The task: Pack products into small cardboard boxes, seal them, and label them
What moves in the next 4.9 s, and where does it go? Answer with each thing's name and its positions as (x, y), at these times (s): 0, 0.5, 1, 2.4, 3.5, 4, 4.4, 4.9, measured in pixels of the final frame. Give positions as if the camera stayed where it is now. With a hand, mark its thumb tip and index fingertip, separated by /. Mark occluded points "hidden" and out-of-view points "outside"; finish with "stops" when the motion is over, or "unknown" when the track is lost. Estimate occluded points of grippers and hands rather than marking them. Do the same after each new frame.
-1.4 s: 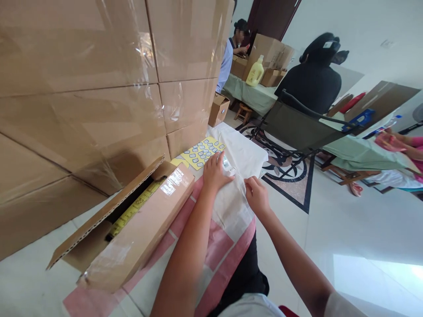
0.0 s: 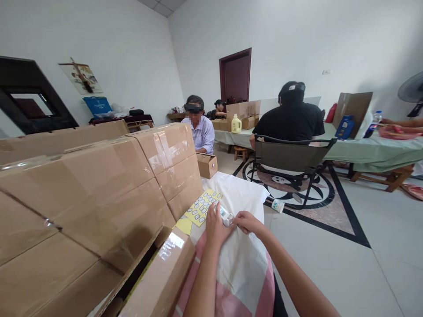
long brown cardboard box: (155, 277) (155, 277) (155, 277) (155, 277) (155, 277) (155, 277) (148, 303) (148, 295)
strip of clear tape: hidden hidden hidden (232, 218) (207, 309) outside outside outside
left hand: (232, 221)/(220, 202) (232, 218)/(219, 202) (234, 220)/(220, 202) (229, 217)/(218, 204) (208, 316)/(207, 314) unknown
right hand: (230, 220)/(236, 221) (233, 220)/(235, 225) (231, 219)/(233, 223) (234, 225)/(237, 228) (213, 310)/outside outside (190, 281)/(177, 281) (134, 285)/(126, 279)

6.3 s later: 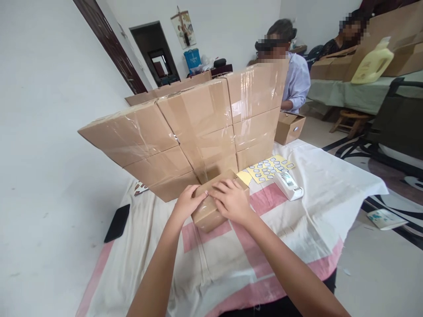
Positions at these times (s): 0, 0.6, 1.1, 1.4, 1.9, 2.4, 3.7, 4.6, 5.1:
long brown cardboard box: (218, 203) (216, 202) (212, 206) (208, 209) (197, 213) (201, 217) (204, 219) (204, 216) (218, 207)
left hand: (207, 191)/(204, 187) (201, 188)/(201, 189) (201, 189)/(199, 190) (199, 190)/(197, 191) (180, 198)/(179, 198) (192, 195)/(191, 195) (195, 195)/(192, 196) unknown
right hand: (215, 198)/(208, 194) (256, 226)/(253, 232) (257, 173)/(259, 172) (256, 168)/(254, 170) (241, 197)/(242, 196) (243, 197)/(242, 198) (241, 195)/(237, 190) (233, 248)/(234, 229) unknown

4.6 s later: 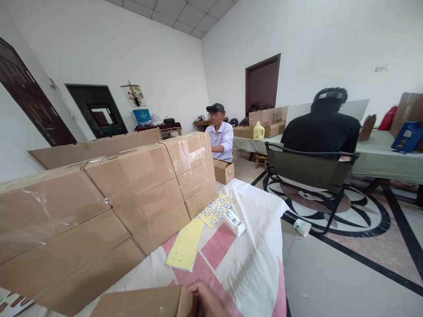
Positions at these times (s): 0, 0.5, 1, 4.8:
long brown cardboard box: (145, 305) (165, 279) (182, 256) (232, 183)

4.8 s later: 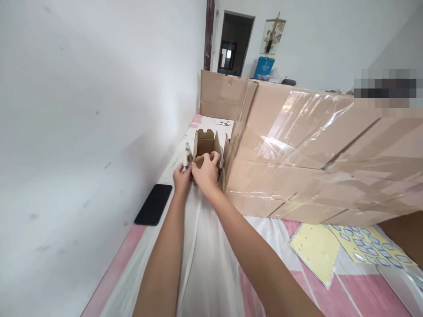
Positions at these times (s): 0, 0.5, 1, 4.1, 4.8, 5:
small cardboard box with notched flaps: (207, 150) (196, 153) outside outside outside outside
white and yellow product packet: (187, 158) (178, 161) outside outside outside hidden
left hand: (189, 167)/(183, 165) (182, 175)/(181, 161) outside outside outside outside
right hand: (194, 163)/(199, 159) (185, 179)/(198, 185) unknown

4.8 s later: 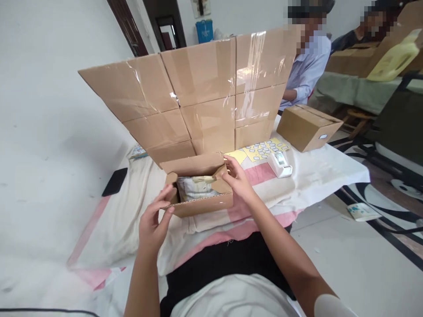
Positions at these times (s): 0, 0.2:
left hand: (173, 209)/(167, 204) (170, 201)/(151, 185)
right hand: (220, 172)/(221, 160) (221, 171)/(220, 170)

